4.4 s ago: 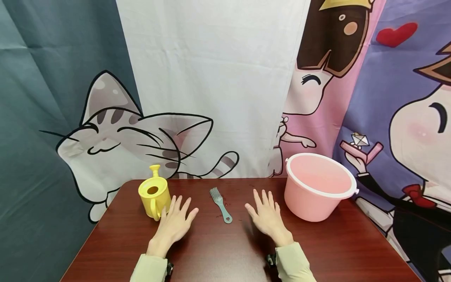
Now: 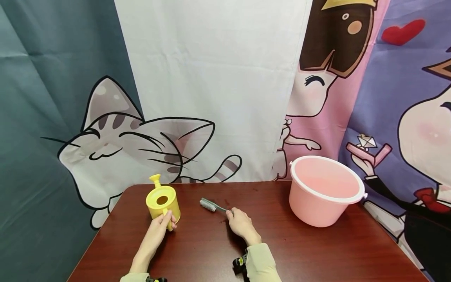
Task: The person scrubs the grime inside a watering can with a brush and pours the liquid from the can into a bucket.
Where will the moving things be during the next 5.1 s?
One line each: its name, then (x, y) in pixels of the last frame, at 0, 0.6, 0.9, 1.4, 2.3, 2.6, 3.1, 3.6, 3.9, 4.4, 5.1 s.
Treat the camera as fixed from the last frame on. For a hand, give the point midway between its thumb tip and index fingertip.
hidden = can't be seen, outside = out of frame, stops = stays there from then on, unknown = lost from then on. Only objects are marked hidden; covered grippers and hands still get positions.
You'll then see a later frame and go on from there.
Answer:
yellow watering can: (163, 204) (172, 203) (178, 203) (185, 205) (193, 207) (197, 208) stops
teal scrub brush: (217, 208) (216, 202) (217, 196) (216, 197) (217, 203) (214, 208) (211, 210) stops
left hand: (171, 218) (177, 219) (184, 220) (192, 224) (200, 230) (203, 233) (205, 234) stops
right hand: (228, 216) (229, 207) (231, 201) (229, 201) (231, 204) (228, 206) (222, 209) (216, 213) (214, 213) (217, 213) (220, 213)

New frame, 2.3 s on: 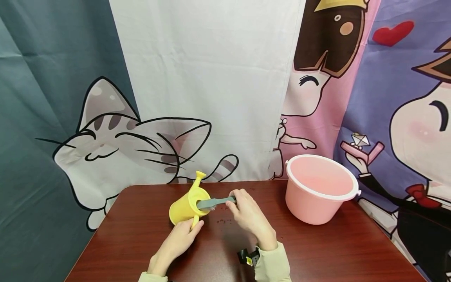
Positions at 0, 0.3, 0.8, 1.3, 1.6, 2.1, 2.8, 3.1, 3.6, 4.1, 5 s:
teal scrub brush: (214, 202) (210, 206) (208, 209) stops
left hand: (197, 229) (200, 232) (202, 233) stops
right hand: (227, 203) (225, 205) (219, 208) (213, 212) (211, 212) (214, 213) (217, 212) (219, 212) (217, 212) (211, 214) (215, 212)

